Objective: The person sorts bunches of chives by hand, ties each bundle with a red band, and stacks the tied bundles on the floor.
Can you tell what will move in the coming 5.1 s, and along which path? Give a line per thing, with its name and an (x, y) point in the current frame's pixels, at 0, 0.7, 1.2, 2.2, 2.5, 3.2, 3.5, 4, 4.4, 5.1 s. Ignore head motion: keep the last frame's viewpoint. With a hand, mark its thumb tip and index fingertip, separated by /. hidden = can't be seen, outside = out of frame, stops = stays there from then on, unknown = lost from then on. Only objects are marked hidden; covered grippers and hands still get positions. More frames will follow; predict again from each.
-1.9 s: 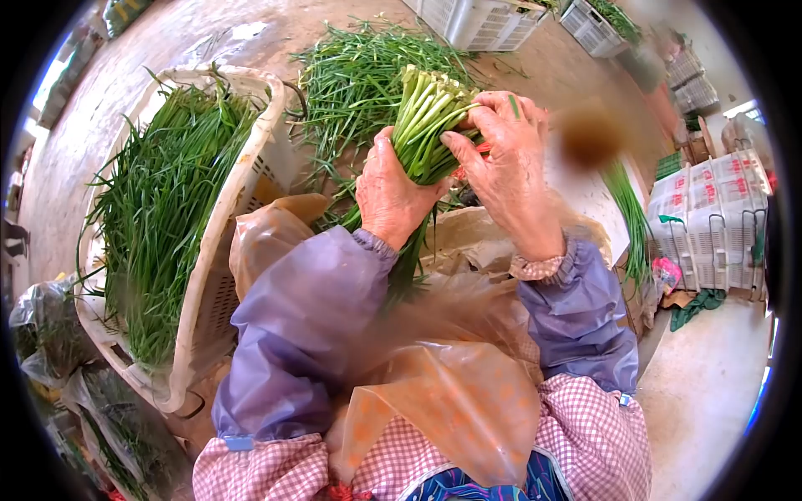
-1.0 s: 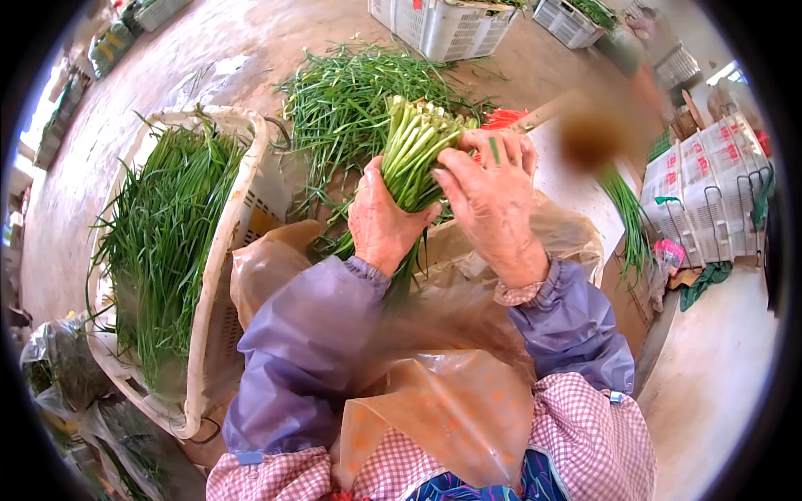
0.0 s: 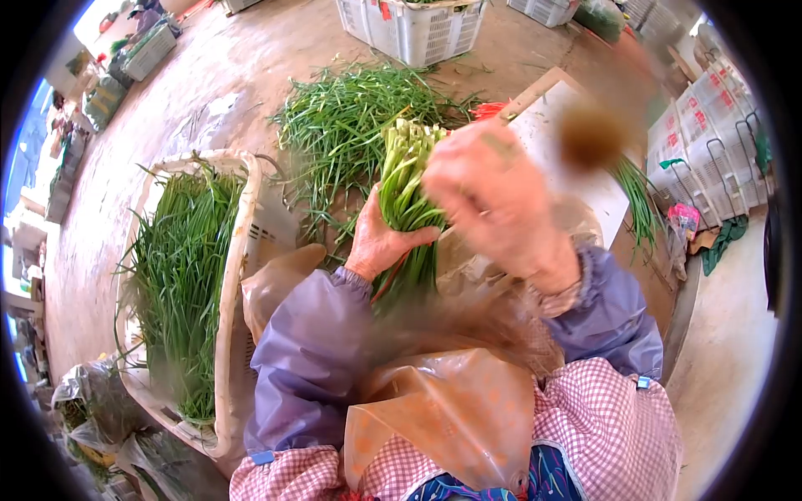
bunch of green chives: (406, 207) (386, 200) (394, 198) (415, 209) (410, 207) (394, 203) (394, 202) (400, 193) (355, 191) (459, 102)
left hand: (441, 232)/(411, 176) (419, 210)/(374, 180) (419, 214)/(370, 180) (431, 228)/(388, 184) (432, 227)/(389, 183) (417, 213)/(372, 184) (422, 220)/(371, 183) (416, 219)/(392, 187) (330, 167)/(335, 145) (373, 278)/(367, 205)
right hand: (439, 183)/(441, 171) (391, 192)/(398, 179) (512, 103)/(504, 95) (438, 84)/(436, 88) (488, 131)/(481, 129) (409, 203)/(414, 197) (407, 206)/(414, 200) (520, 156)/(515, 144) (520, 222)/(484, 242) (482, 196)/(437, 142)

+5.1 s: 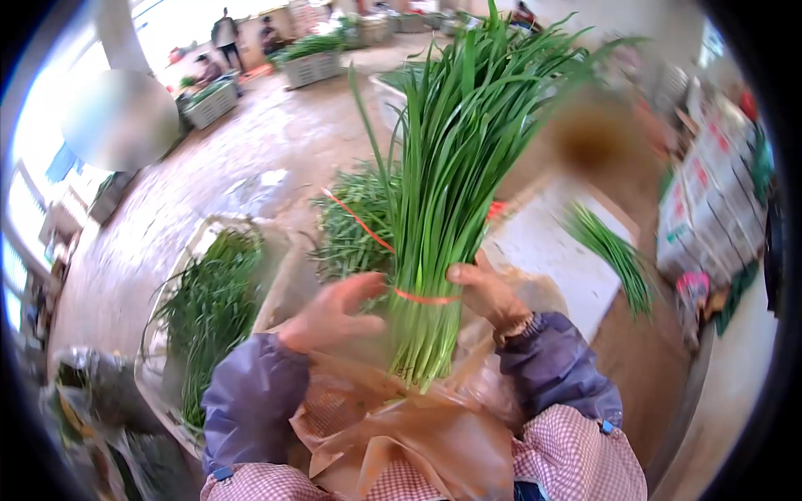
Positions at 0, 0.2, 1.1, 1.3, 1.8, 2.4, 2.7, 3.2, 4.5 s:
bunch of green chives: (445, 207) (318, 214) (257, 223) (218, 211) (258, 381) (265, 381) (269, 378) (278, 366) (286, 368)
red band: (424, 299) (364, 310) (305, 311) (291, 372) (274, 488) (270, 485) (272, 481) (275, 478) hidden
left hand: (376, 327)/(380, 277) (335, 280)/(336, 249) (264, 251)/(273, 238) (181, 219)/(207, 214) (250, 420)/(262, 407) (251, 412)/(267, 402) (258, 409)/(267, 393) (269, 410)/(268, 388) (282, 409)/(260, 389)
right hand: (451, 270)/(429, 234) (351, 294)/(346, 249) (297, 229)/(297, 226) (263, 257)/(253, 254) (342, 267)/(340, 265) (258, 348)/(257, 340) (293, 280)/(293, 280) (292, 318)/(295, 312) (385, 229)/(377, 210)

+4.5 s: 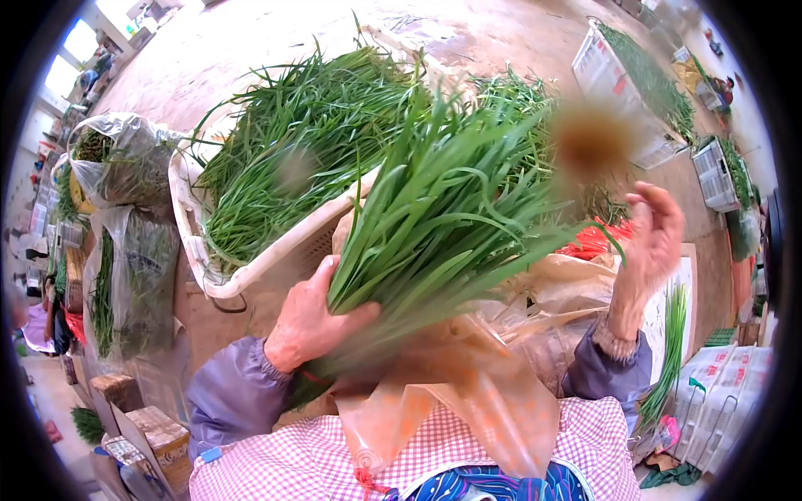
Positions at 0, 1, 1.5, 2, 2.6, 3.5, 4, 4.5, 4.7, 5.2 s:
bunch of green chives: (407, 257) (454, 280) (452, 280) (442, 287) (434, 292) (431, 296) (441, 296) (416, 298) (420, 290) (380, 228)
red band: hidden (313, 334) (312, 336) (308, 335) (314, 328) (317, 326) (313, 329) (313, 324) (316, 325) (322, 353)
left hand: (375, 307)/(352, 260) (415, 346)/(389, 258) (413, 338)/(389, 256) (406, 325)/(411, 268) (407, 321)/(429, 285) (411, 318)/(433, 282) (407, 335)/(417, 265) (419, 341)/(421, 266) (408, 336)/(401, 253) (363, 274)/(350, 203)
right hand: (628, 210)/(638, 189) (639, 213)/(639, 208) (539, 228)/(544, 227) (569, 211)/(574, 209) (471, 198)/(485, 190) (474, 202)/(488, 200) (578, 180)/(572, 180) (498, 227)/(504, 229) (572, 188)/(568, 169) (455, 362)/(451, 334)

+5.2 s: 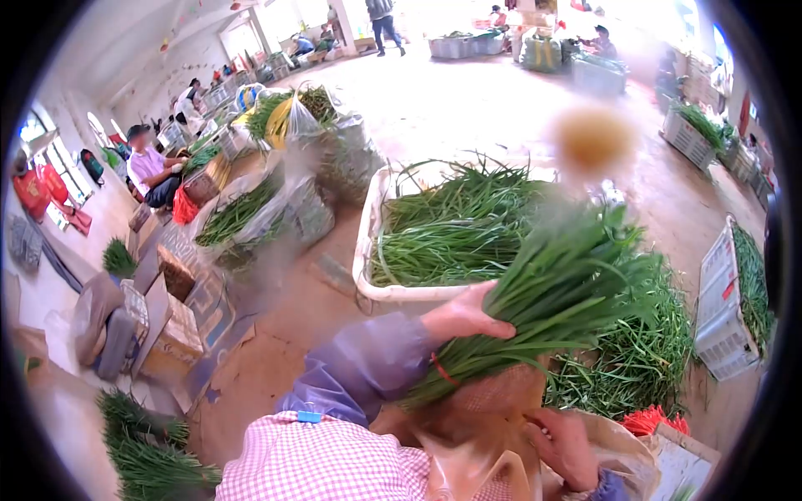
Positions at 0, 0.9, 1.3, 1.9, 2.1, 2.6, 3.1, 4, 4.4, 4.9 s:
bunch of green chives: (539, 313) (532, 195) (386, 223) (298, 299) (281, 321) (154, 403) (161, 440) (161, 448) (160, 442) (160, 442)
red band: (442, 372) (488, 297) (406, 323) (290, 383) (261, 396) (207, 417) (192, 436) (193, 448) (176, 449) hidden
left hand: (514, 334)/(527, 289) (520, 244)/(513, 170) (362, 293)/(327, 214) (268, 359)/(206, 314) (250, 368)/(219, 337) (153, 400)/(143, 403) (155, 442)/(160, 456) (149, 446)/(149, 466) (125, 434)/(109, 449) (275, 403)/(261, 392)
right hand: (529, 428)/(535, 410) (535, 230)/(539, 201) (380, 275)/(384, 240) (301, 363)/(305, 361) (274, 389)/(277, 379) (419, 311)/(408, 291) (578, 284)/(577, 261) (573, 322)/(583, 292) (567, 325)/(569, 313) (583, 322)/(589, 327)

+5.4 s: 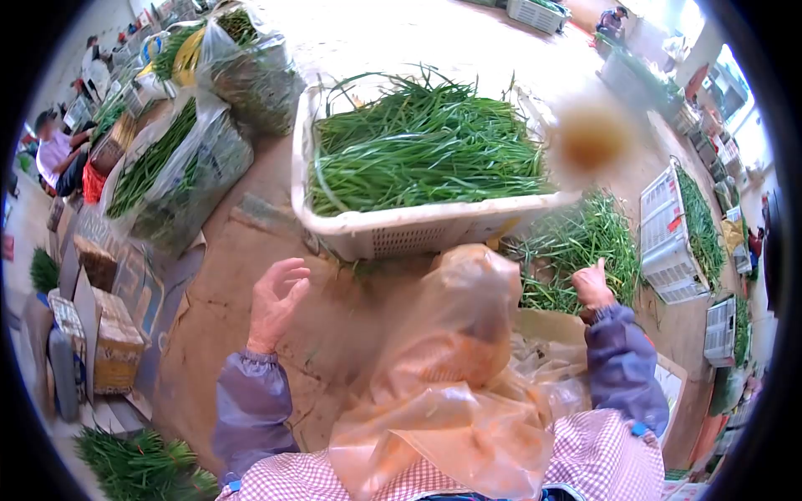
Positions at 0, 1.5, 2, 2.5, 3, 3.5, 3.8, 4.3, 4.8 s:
bunch of green chives: hidden (368, 161) (400, 124) (398, 131) (426, 112) (469, 123) (556, 154) (590, 178) (567, 327)
left hand: (305, 283)/(301, 263) (289, 219)/(258, 204) (406, 158)/(364, 142) (420, 145)/(362, 107) (451, 129)/(420, 98) (478, 172)/(450, 118) (420, 206)/(421, 174) (656, 175)/(655, 79) (584, 290)/(571, 318)
right hand: (578, 285)/(578, 284) (383, 169)/(380, 149) (417, 140)/(416, 121) (424, 161)/(412, 130) (435, 149)/(417, 71) (460, 112)/(465, 93) (638, 117)/(630, 112) (706, 166)/(694, 150) (631, 271)/(616, 259)

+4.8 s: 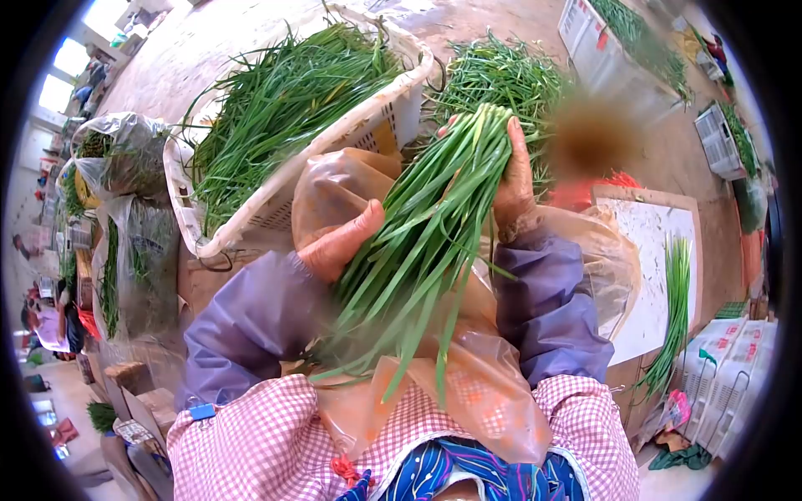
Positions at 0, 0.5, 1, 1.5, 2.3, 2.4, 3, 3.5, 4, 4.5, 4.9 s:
bunch of green chives: (426, 232) (409, 213) (413, 195) (428, 124) (333, 197) (336, 201) (354, 201) (359, 217) (361, 223) (369, 224) (356, 230)
left hand: (375, 195)/(424, 220) (440, 188)/(436, 208) (439, 186)/(425, 206) (416, 199)/(420, 168) (279, 300)/(279, 276) (281, 299)/(283, 279) (289, 289)/(298, 257) (289, 293)/(292, 254) (291, 305)/(290, 253) (291, 306)/(293, 249) (285, 303)/(290, 250)
right hand: (512, 115)/(480, 112) (427, 168)/(407, 178) (425, 178)/(413, 180) (421, 130)/(416, 119) (499, 128)/(510, 104) (460, 113)/(472, 94) (438, 134)/(443, 116) (443, 146)/(445, 127) (431, 122)/(431, 125) (412, 161)/(425, 140) (407, 171)/(401, 162)

